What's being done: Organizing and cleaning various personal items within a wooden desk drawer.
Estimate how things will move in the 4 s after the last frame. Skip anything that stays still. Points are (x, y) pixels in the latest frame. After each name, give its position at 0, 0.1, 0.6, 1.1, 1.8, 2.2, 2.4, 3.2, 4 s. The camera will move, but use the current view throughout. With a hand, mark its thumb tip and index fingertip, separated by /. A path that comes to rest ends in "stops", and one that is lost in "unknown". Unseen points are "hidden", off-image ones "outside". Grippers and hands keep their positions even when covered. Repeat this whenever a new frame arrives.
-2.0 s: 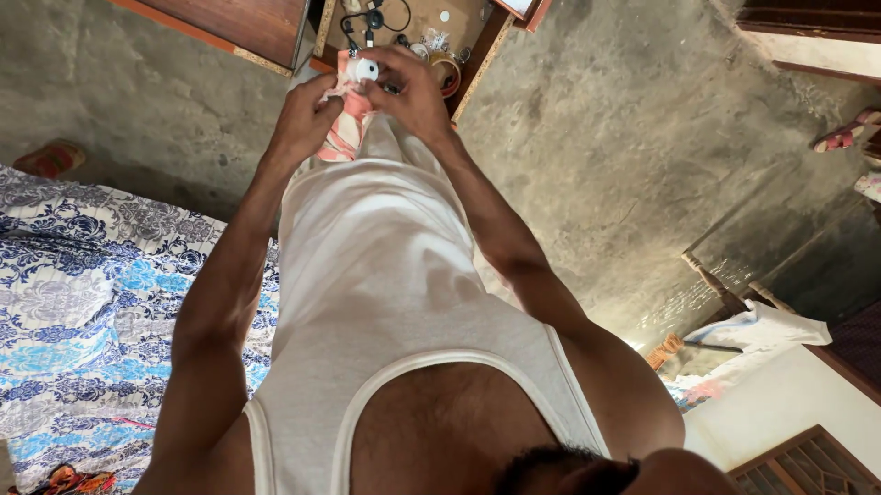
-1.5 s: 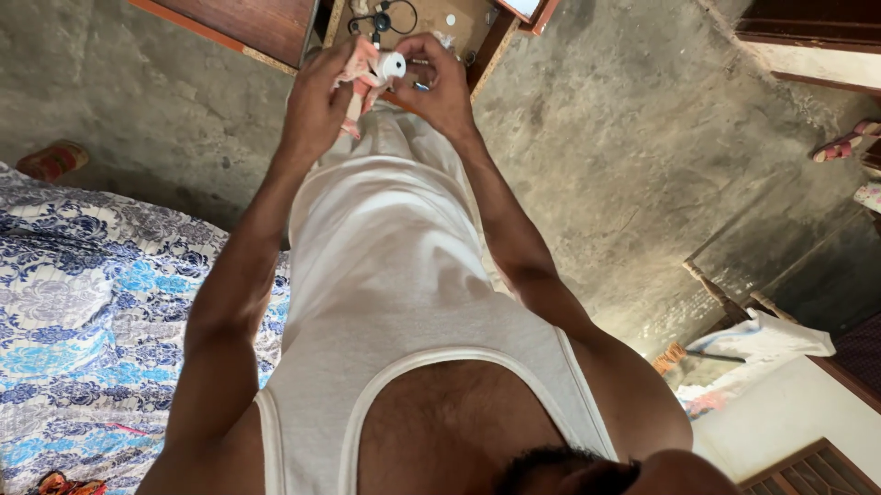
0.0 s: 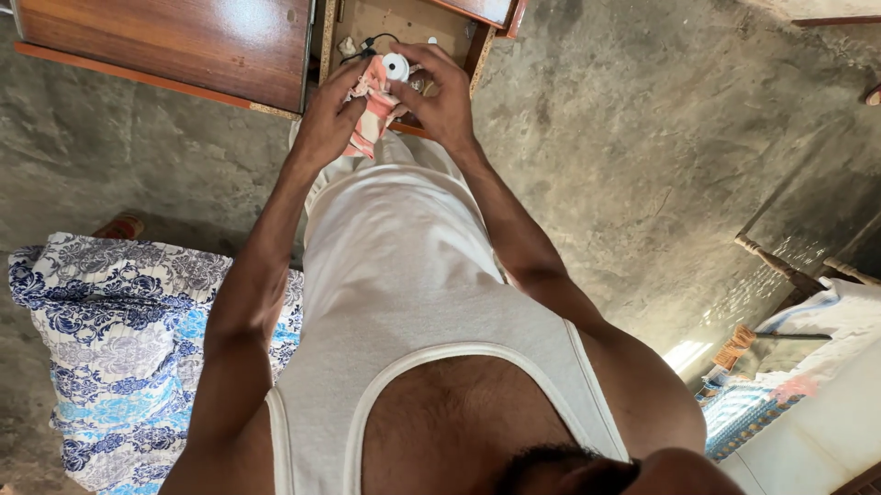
left hand: (361, 99)/(368, 56) (360, 100)/(369, 55) (359, 100)/(368, 57) (356, 102)/(370, 59) (361, 101)/(376, 62) (356, 95)/(372, 53) (359, 98)/(379, 59) (360, 99)/(378, 60) (363, 103)/(380, 68)

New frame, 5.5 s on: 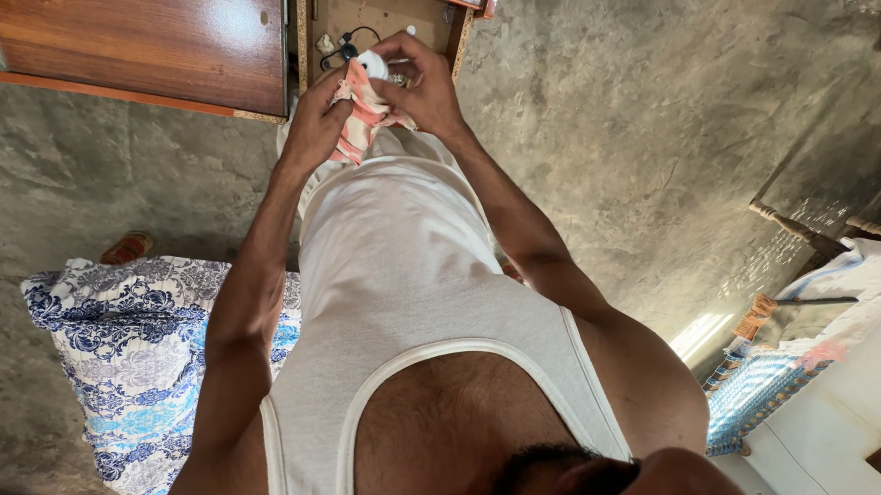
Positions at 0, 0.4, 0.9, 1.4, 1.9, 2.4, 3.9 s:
pink and white striped cloth: (361, 113) (362, 112) (311, 110) (306, 116) (302, 138) stops
small white round spool: (372, 66) (419, 29) hidden hidden hidden hidden hidden
roll of yellowish tape: hidden (425, 80) (425, 80) (425, 80) (423, 78) (410, 72) hidden
left hand: (346, 104)/(359, 67) (342, 106)/(348, 64) (294, 106)/(285, 75) (289, 114)/(282, 90) (284, 129)/(282, 112) stops
right hand: (373, 82)/(375, 53) (411, 43)/(422, 10) unknown

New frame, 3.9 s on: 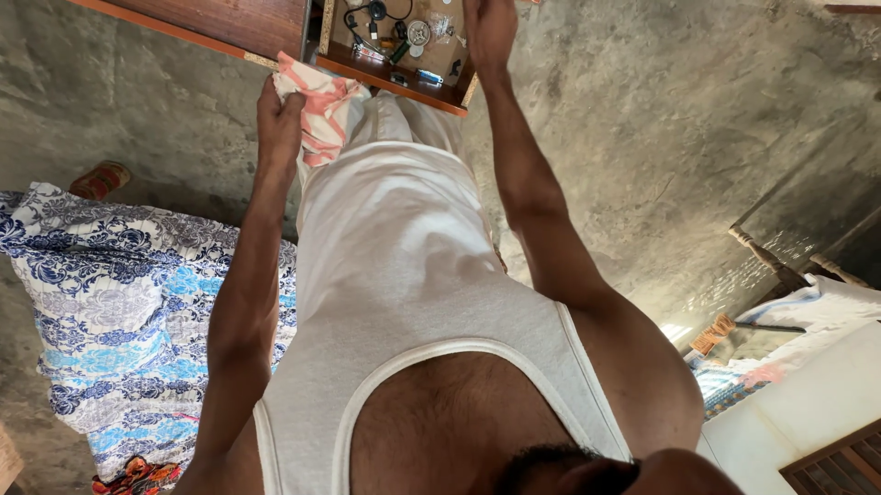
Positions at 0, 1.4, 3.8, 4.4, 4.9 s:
pink and white striped cloth: (321, 106) (313, 84) (328, 99) stops
left hand: (299, 94)/(298, 71) (299, 62)/(299, 57) (311, 78)/(314, 68) (318, 83)/(322, 76) (312, 78)/(315, 65)
right hand: outside outside (446, 5)/(449, 10) (445, 82)/(451, 76) unknown

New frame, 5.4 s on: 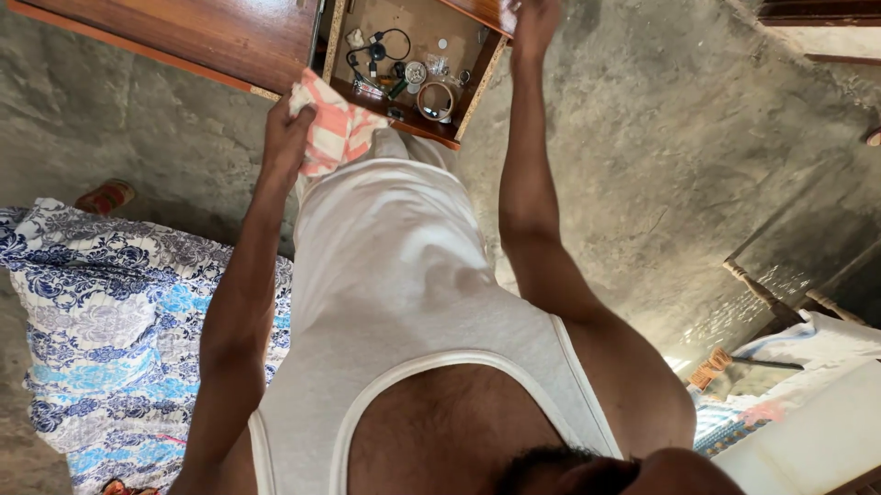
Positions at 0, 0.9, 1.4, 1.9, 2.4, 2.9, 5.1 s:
pink and white striped cloth: (335, 127) (386, 146) (312, 103) (298, 113) (314, 112) (319, 123) (339, 136)
black-framed eyeglasses: hidden (402, 124) (399, 89) (342, 26) stops
left hand: (313, 105)/(317, 90) (381, 117)/(381, 97) (292, 81)/(294, 72) (274, 96)/(277, 83) (289, 94)/(296, 82) (301, 102)/(306, 96) (330, 125)/(337, 110)

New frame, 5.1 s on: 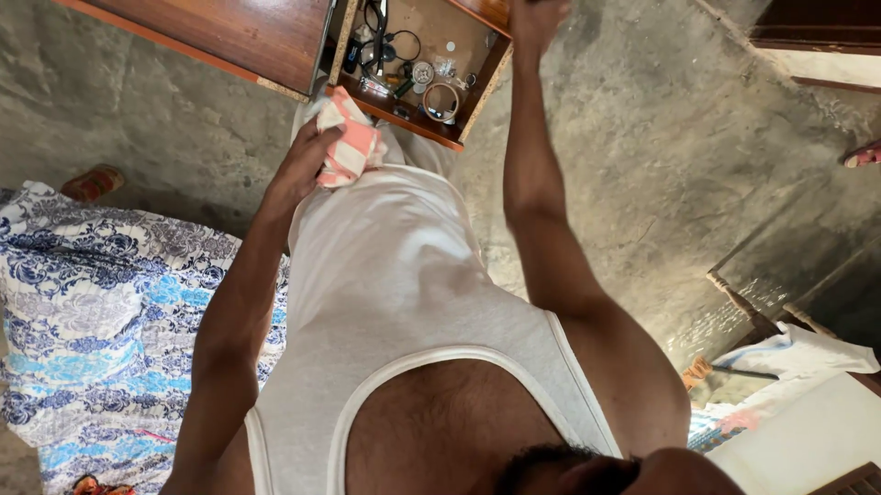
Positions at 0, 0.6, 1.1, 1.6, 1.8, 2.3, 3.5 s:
pink and white striped cloth: (350, 138) (394, 142) (378, 132) (378, 129) (375, 113) (346, 73) (311, 153)
black smartphone: hidden (393, 77) (392, 77) (401, 77) (407, 79) (424, 86) (479, 49)
left hand: (342, 126)/(349, 111) (395, 115)/(405, 97) (383, 105)/(393, 82) (377, 104)/(390, 73) (367, 100)/(380, 49) (336, 89)/(330, 45) (305, 154)/(294, 130)
right hand: outside (393, 109)/(413, 52) (395, 128)/(420, 58) (402, 126)/(435, 60) (405, 127)/(437, 62) (420, 127)/(448, 72) (460, 49)/(506, 46)

